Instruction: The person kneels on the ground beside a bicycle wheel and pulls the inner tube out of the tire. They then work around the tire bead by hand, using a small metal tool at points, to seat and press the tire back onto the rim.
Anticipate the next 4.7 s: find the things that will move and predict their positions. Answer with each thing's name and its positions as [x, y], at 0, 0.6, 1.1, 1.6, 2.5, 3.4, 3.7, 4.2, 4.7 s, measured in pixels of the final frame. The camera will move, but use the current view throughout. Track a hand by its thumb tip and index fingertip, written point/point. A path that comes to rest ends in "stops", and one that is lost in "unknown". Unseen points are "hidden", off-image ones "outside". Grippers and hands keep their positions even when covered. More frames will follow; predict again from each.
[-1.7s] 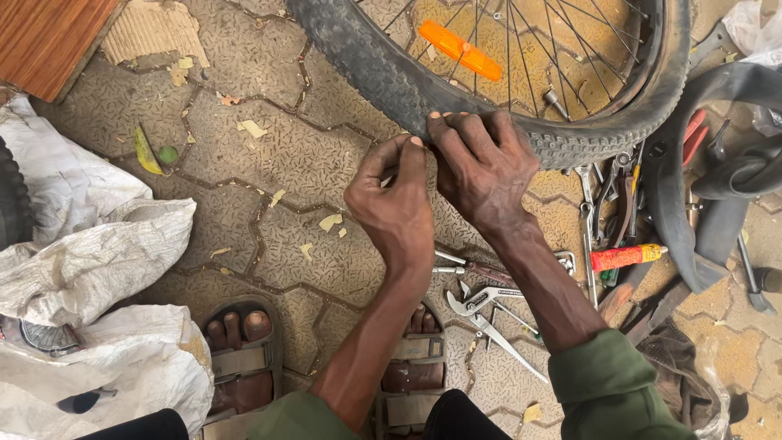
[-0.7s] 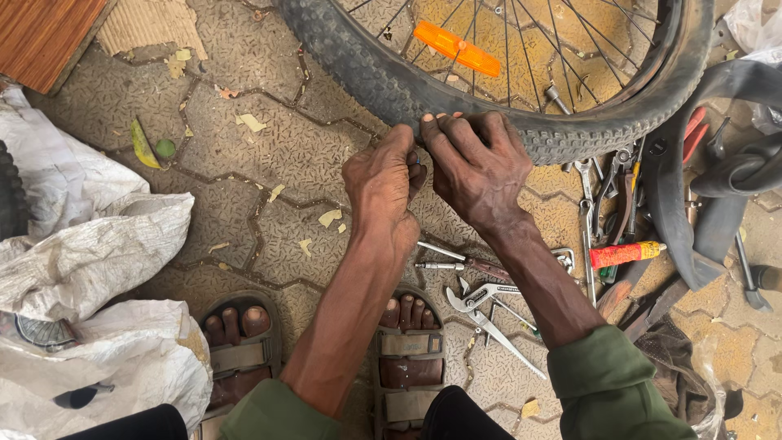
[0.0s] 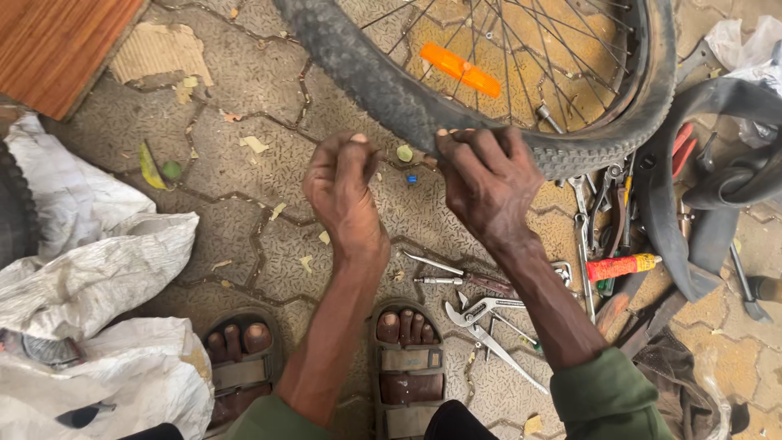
bicycle wheel with black tire and orange reflector: [483, 59] [480, 43] [482, 54] [484, 57] [434, 50] [432, 55] [427, 52] [438, 45] [436, 46]
long screwdriver with yellow shaft and green handle: [628, 189] [628, 189] [628, 189] [628, 189] [628, 189] [628, 189] [628, 189] [628, 189] [621, 209]
left hand: [358, 141]/[364, 140] [405, 146]/[413, 113] [411, 128]/[423, 110] [409, 131]/[424, 112] [385, 138]/[324, 160] [373, 128]/[347, 136] [368, 131]/[342, 142] [362, 128]/[353, 142] [362, 135]/[354, 153]
right hand: [444, 157]/[440, 141] [441, 157]/[453, 127] [449, 155]/[448, 138] [458, 157]/[447, 134] [402, 208]/[412, 161] [593, 197]/[600, 188] [582, 196]/[591, 197] [615, 231]/[619, 228] [607, 237]/[605, 231]

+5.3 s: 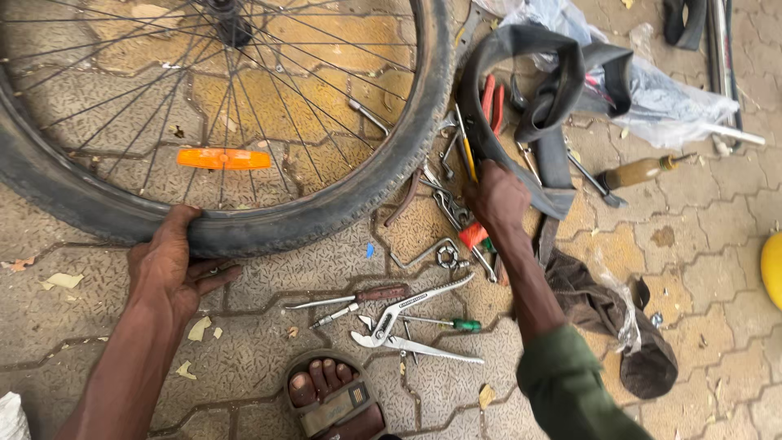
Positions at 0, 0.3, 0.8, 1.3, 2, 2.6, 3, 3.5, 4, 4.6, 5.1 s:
bicycle wheel with black tire and orange reflector: [222, 95] [240, 103] [260, 104] [264, 110] [262, 131] [260, 146] [262, 145] [257, 146] [266, 145] [276, 153] [275, 152]
long screwdriver with yellow shaft and green handle: [470, 161] [484, 154] [226, 166] [220, 170] [250, 191] [247, 248] [243, 264] [236, 256] [259, 225] [301, 245] [305, 247]
loose black inner tube: [538, 108] [516, 85] [488, 141] stops
left hand: [194, 210]/[203, 224] [192, 202]/[204, 214] [200, 203]/[208, 221] [196, 214]/[198, 223] [204, 258]/[199, 255] [212, 263]/[202, 263] [216, 260]/[205, 264] [216, 260]/[199, 269] [216, 254]/[205, 261] stops
right hand: [477, 184]/[487, 174] [451, 169]/[458, 153] [219, 195]/[242, 168] [212, 195]/[243, 174] [246, 210]/[252, 212] [284, 290]/[239, 252] [277, 299]/[240, 249] [275, 290]/[226, 252] [286, 239]/[273, 228] [299, 249]/[267, 243] [296, 252]/[271, 246]

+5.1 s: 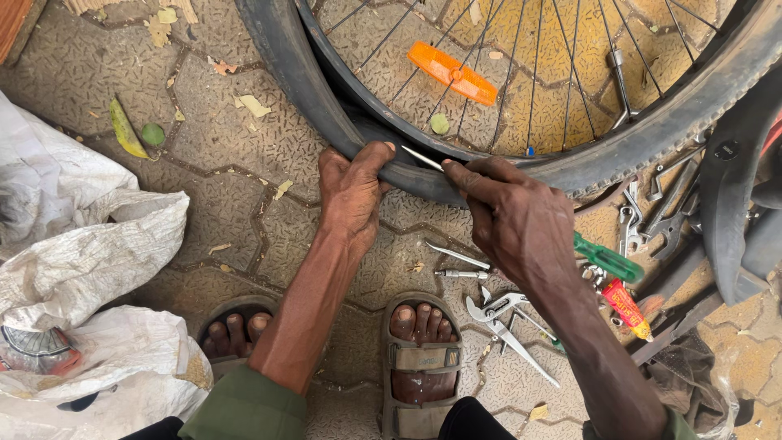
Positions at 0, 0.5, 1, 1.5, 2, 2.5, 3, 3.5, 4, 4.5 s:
long screwdriver with yellow shaft and green handle: [519, 208] [517, 213] [518, 213] [522, 215] [518, 209] [519, 210] [525, 200] [527, 192] [524, 202] [517, 204]
right hand: [471, 192]/[447, 170] [472, 194]/[449, 169] [470, 189]/[449, 171] [471, 186]/[452, 170] [471, 193]/[446, 169] [473, 193]/[447, 169] [482, 182]/[447, 168] [479, 180]/[438, 162] [452, 179]/[444, 165] [455, 185]/[438, 159]

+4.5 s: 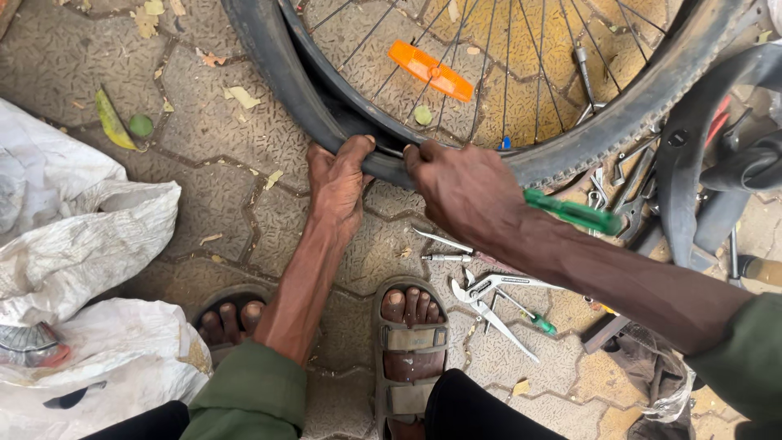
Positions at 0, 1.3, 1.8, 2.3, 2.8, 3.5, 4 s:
bicycle wheel with black tire and orange reflector: [486, 64] [489, 19] outside outside outside outside [512, 4]
long screwdriver with yellow shaft and green handle: [495, 186] hidden [465, 250] stops
left hand: [370, 139]/[358, 133] [356, 114]/[361, 95] [396, 41]/[375, 39] [412, 31]/[392, 45] [338, 76]/[338, 74] [392, 127]/[391, 118] [382, 122]/[386, 123]
right hand: [436, 174]/[419, 150] [416, 186]/[403, 153] [430, 147]/[468, 93] [426, 130]/[446, 83] [429, 120]/[423, 88] [423, 125]/[419, 85] [421, 127]/[412, 90]

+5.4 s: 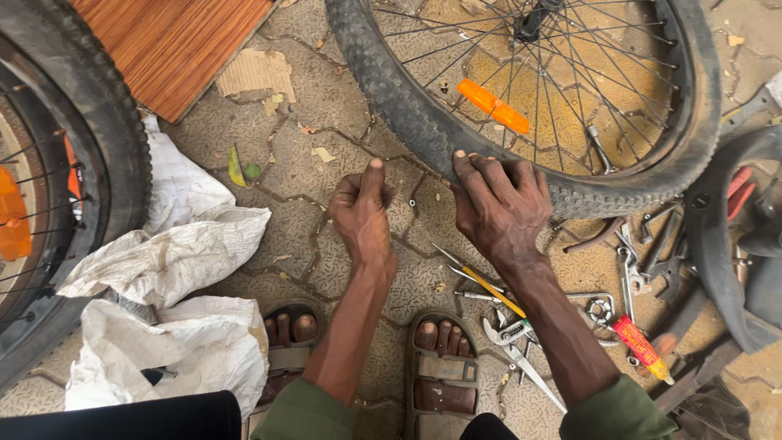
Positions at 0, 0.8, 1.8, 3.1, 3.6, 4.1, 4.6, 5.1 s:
bicycle wheel with black tire and orange reflector: [525, 79] [502, 87] [504, 108] [504, 82] [508, 81] [516, 92] [515, 99] [518, 104]
left hand: [376, 165]/[380, 182] [440, 214]/[446, 168] [427, 206]/[439, 187] [392, 187]/[396, 169] [411, 204]/[422, 175] [403, 177]/[398, 170] stops
right hand: [459, 182]/[458, 156] [466, 234]/[488, 188] [483, 246]/[482, 237] [471, 240]/[458, 222] [428, 218]/[430, 216] [460, 233]/[469, 224] [475, 242]/[470, 233] [427, 217]/[430, 202]

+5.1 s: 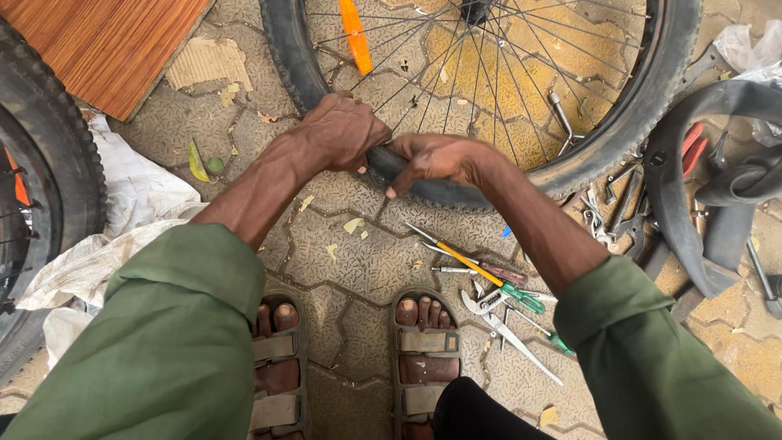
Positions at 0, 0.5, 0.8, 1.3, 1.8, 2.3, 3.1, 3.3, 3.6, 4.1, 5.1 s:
bicycle wheel with black tire and orange reflector: [477, 76] [478, 77] [477, 70] [477, 80] [472, 84] [477, 86] [480, 85] [481, 82] [475, 58] [472, 41] [475, 53]
left hand: [371, 154]/[366, 151] [371, 167]/[375, 142] [373, 166]/[381, 148] [372, 150]/[370, 148] [378, 177]/[382, 150] [375, 156]/[368, 157] [366, 167]/[369, 163] [370, 187]/[377, 154] [386, 155]/[423, 98] [391, 130]/[425, 106] [384, 113]/[334, 143]
right hand: [397, 197]/[399, 182] [428, 214]/[429, 205] [410, 205]/[405, 195] [466, 222]/[460, 209] [405, 207]/[413, 198] [400, 209]/[412, 196] [408, 211]/[409, 192] [407, 205]/[401, 188] [442, 156]/[428, 145] [461, 130]/[438, 121] [379, 173]/[371, 155]

